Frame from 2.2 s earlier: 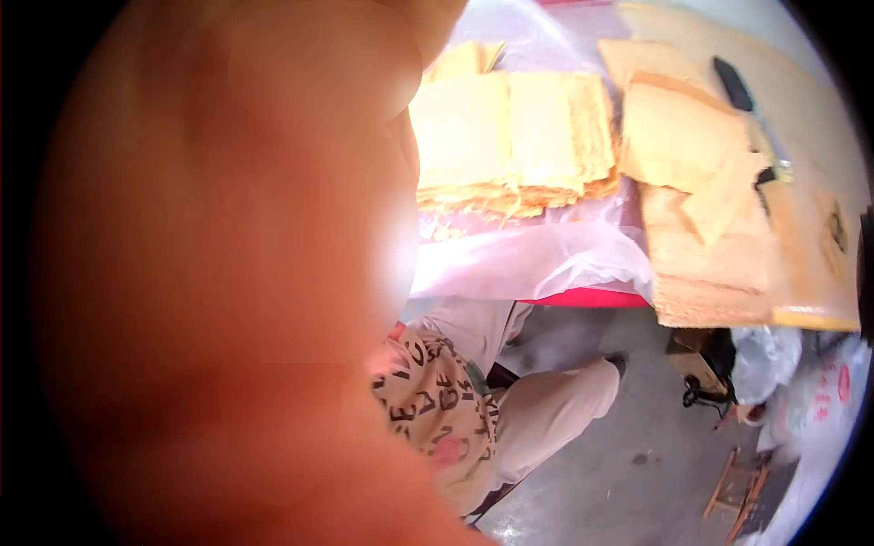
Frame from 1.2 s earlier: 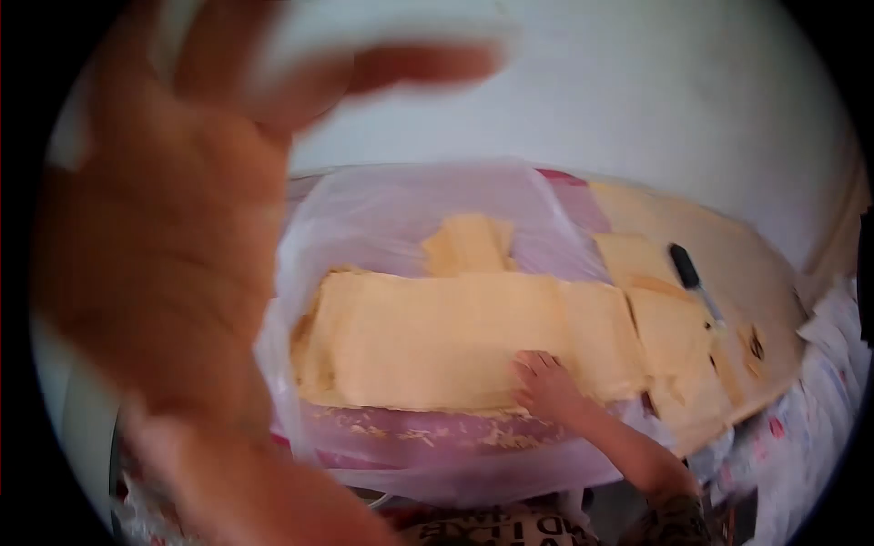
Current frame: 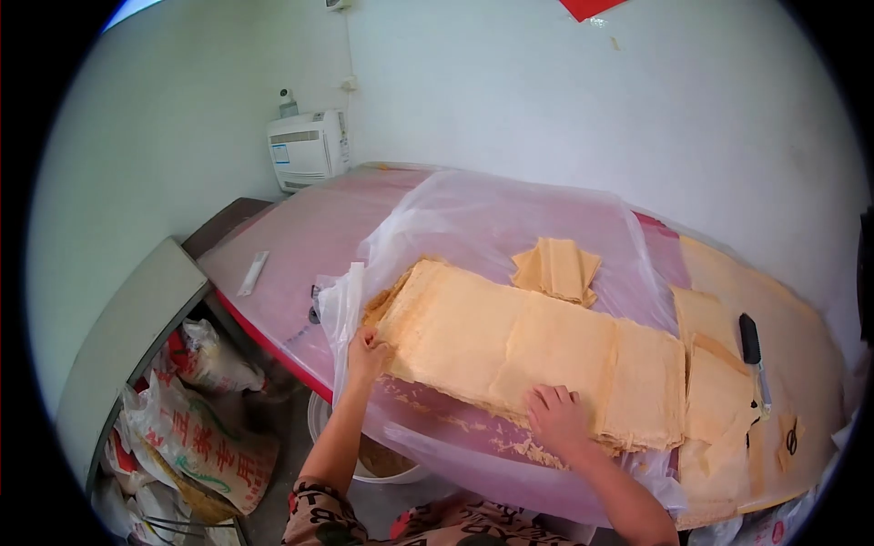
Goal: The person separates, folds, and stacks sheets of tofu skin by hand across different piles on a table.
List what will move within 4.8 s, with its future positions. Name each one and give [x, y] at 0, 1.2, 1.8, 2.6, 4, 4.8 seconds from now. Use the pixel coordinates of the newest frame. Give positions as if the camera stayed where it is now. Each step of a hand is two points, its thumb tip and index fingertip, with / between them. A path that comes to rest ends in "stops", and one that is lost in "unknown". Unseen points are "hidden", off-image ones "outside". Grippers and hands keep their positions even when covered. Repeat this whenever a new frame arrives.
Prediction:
long tofu skin sheet: [505, 348] [505, 348] [505, 348] [504, 340] [530, 342] [534, 343]
torn tofu skin strip: [389, 303] [410, 316] [467, 254] [546, 369] [553, 376] [553, 376]
left hand: [385, 345]/[377, 336] [404, 283]/[419, 285] [436, 290]/[456, 270] [439, 338]/[428, 326] [460, 334]/[461, 319] [452, 336]/[456, 319]
right hand: [538, 410]/[536, 402] [532, 413]/[532, 398] [532, 404]/[530, 387] [540, 384]/[542, 361] [535, 389]/[544, 356] [517, 430]/[519, 389]

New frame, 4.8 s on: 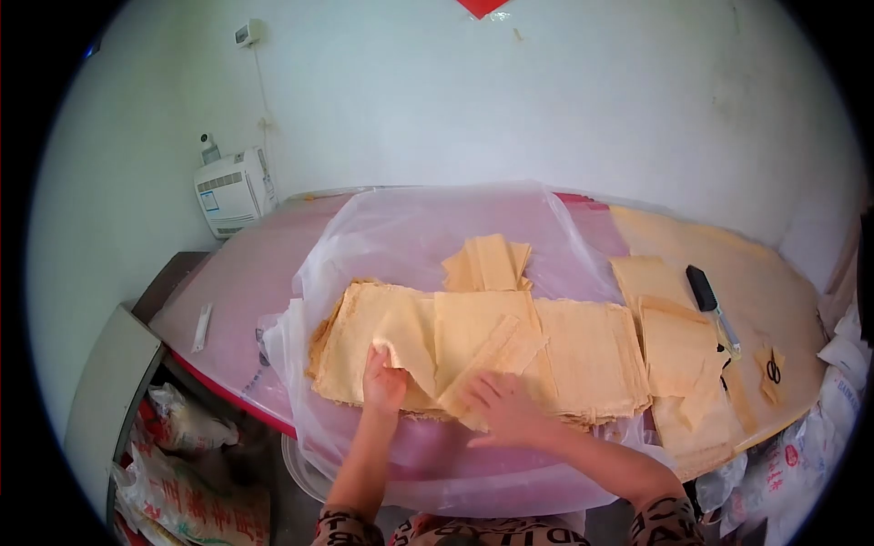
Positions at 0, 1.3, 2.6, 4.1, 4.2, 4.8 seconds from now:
long tofu skin sheet: [462, 344] [507, 345] [509, 347] [554, 294] [514, 332] [510, 357]
left hand: [389, 352]/[390, 334] [520, 392]/[521, 360] [491, 313]/[485, 307] [499, 287]/[507, 251] [461, 338]/[469, 307] [460, 386]/[467, 353]
right hand: [473, 429]/[466, 390] [555, 365]/[552, 352] [518, 367]/[520, 347] [539, 358]/[553, 339] [557, 370]/[562, 358] [549, 369]/[548, 357]

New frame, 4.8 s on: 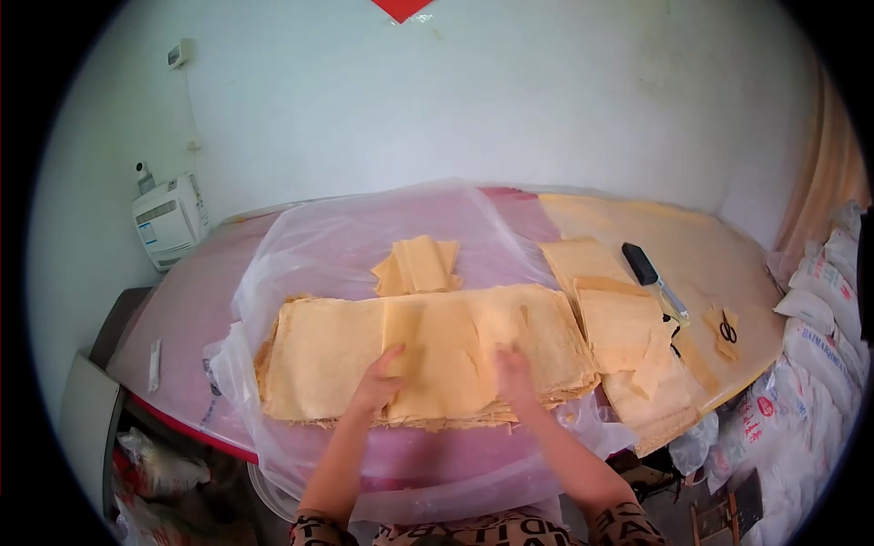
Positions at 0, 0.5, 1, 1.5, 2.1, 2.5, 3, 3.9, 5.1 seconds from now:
long tofu skin sheet: [444, 355] [433, 354] [429, 363] [415, 361] [442, 372] [436, 370] [435, 251] [436, 263] [436, 263]
long tofu skin sheet: [335, 358] [335, 358] [335, 358] [335, 358] [335, 358] [335, 358] [335, 358] [392, 359] [394, 354]
left hand: [402, 389]/[404, 356] [400, 381]/[393, 338] [400, 385]/[400, 354] [408, 394]/[404, 374] [443, 375]/[438, 347] [403, 350]/[393, 325] [362, 346]/[354, 328] [272, 378]/[264, 361] [276, 388]/[268, 369]
right hand: [487, 361]/[485, 349] [447, 406]/[437, 376] [461, 399]/[456, 373] [443, 428]/[435, 395] [468, 363]/[477, 347] [465, 364]/[468, 352] [458, 265]/[459, 267] [323, 408]/[331, 374] [299, 399]/[313, 375]

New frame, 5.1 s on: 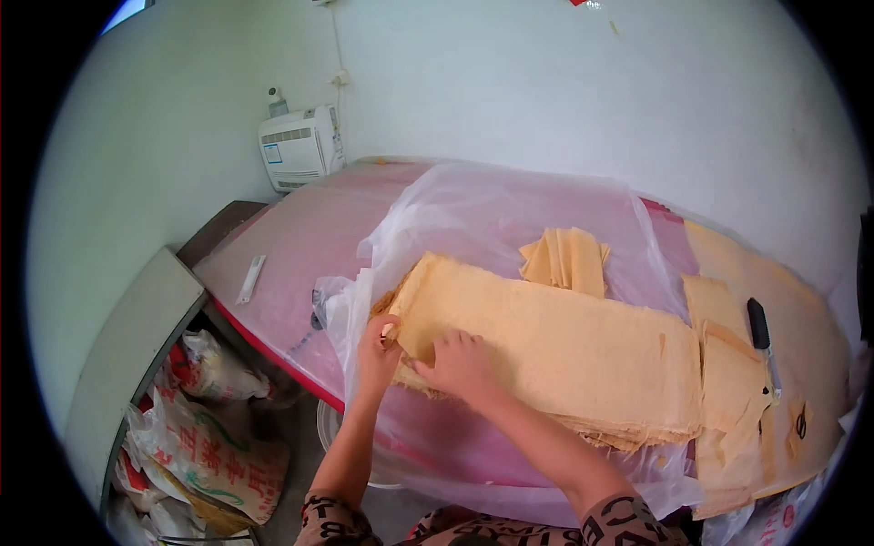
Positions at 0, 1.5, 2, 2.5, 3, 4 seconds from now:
long tofu skin sheet: [539, 348] [574, 333] [720, 375] [715, 358] [738, 247] [685, 389]
pointed tofu skin scrap: [744, 430] [744, 430] [744, 430] [744, 430] [744, 430] [755, 414]
left hand: [395, 345]/[394, 324] [489, 343]/[494, 318] [491, 357]/[507, 343] [607, 257]/[617, 257] [702, 142]/[713, 153] [452, 345]/[464, 336]
right hand: [419, 364]/[441, 342] [536, 281]/[539, 296] [500, 350]/[502, 340] [539, 413]/[557, 376] [611, 351]/[625, 339] [749, 429]/[754, 421]

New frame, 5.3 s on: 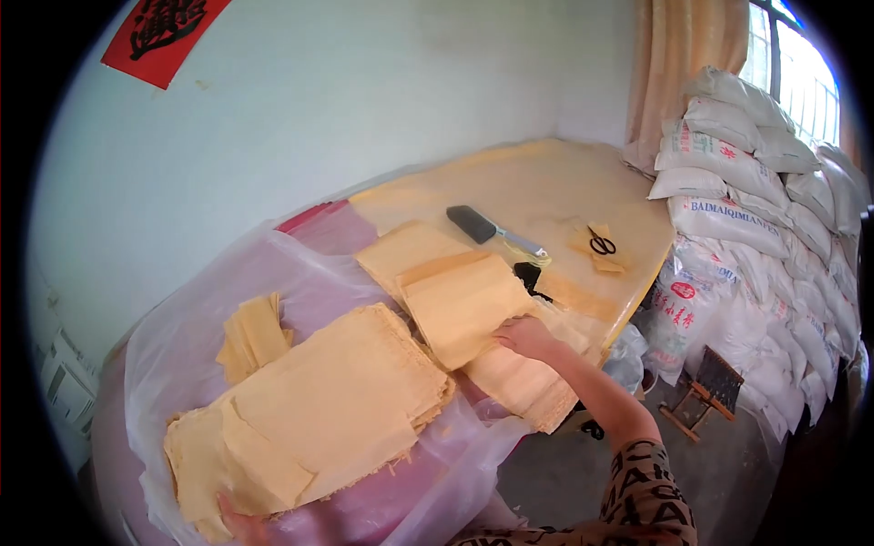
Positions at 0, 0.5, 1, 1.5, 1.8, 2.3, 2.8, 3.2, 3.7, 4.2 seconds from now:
long tofu skin sheet: [321, 409] [319, 411] [321, 409] [305, 419] [264, 439] [259, 458] [264, 438] [303, 423] [296, 428] [260, 439]
ragged tofu skin strip: [574, 295] [560, 289] [560, 289] [420, 319] [301, 416] [271, 423] hidden hidden hidden hidden
left hand: [216, 494]/[223, 479] [236, 496]/[220, 481] [240, 494]/[223, 478] [222, 492]/[226, 481] [220, 491]/[224, 480] [229, 483]/[230, 474] [304, 484]/[293, 452] [317, 493]/[312, 461] [339, 491]/[314, 454] [314, 494]/[302, 469]
right hand: [507, 338]/[500, 335] [562, 307]/[572, 289] [575, 299]/[576, 295] [437, 305]/[430, 307] [315, 394]/[317, 382] [305, 490]/[282, 462] [333, 501]/[324, 487] [422, 427]/[428, 412] [401, 416]/[404, 417] [293, 470]/[285, 453]

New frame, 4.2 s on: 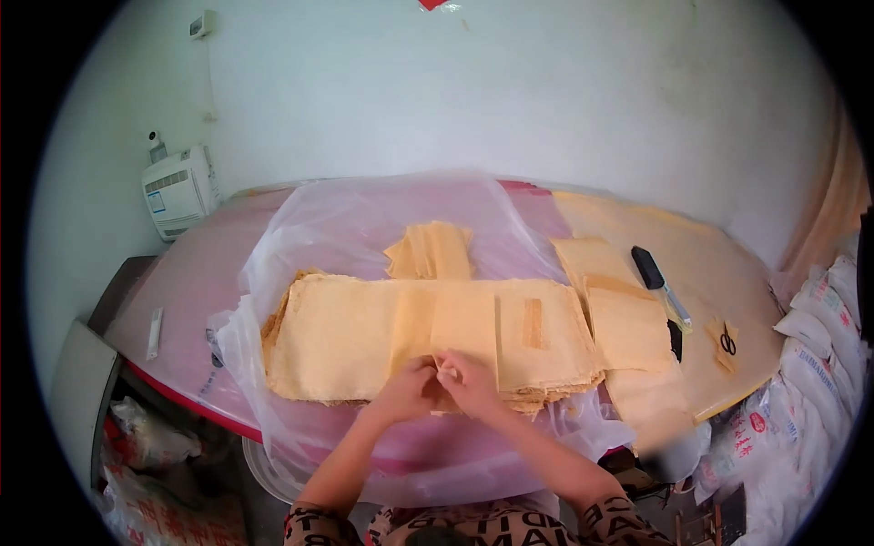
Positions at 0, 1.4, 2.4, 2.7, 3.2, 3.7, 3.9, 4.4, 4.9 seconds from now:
long tofu skin sheet: [448, 332] [450, 361] [445, 291] [438, 252] stops
long tofu skin sheet: [348, 339] [348, 339] [348, 339] [348, 339] [464, 343] [467, 342] [465, 341] [450, 335] [448, 339]
left hand: [442, 404]/[448, 377] [390, 372]/[381, 371] [416, 287]/[410, 289] [421, 293]/[417, 276] [543, 383]/[549, 356] [560, 378]/[555, 362] [574, 367]/[568, 359] [540, 305]/[540, 311] [557, 366]/[539, 327]
right hand: [445, 374]/[445, 356] [481, 339]/[489, 335] [519, 319]/[520, 300] [551, 346]/[556, 328] [595, 361]/[596, 355] [589, 361]/[589, 350] [588, 351]/[589, 340] [570, 371]/[571, 358] [526, 371]/[538, 333]

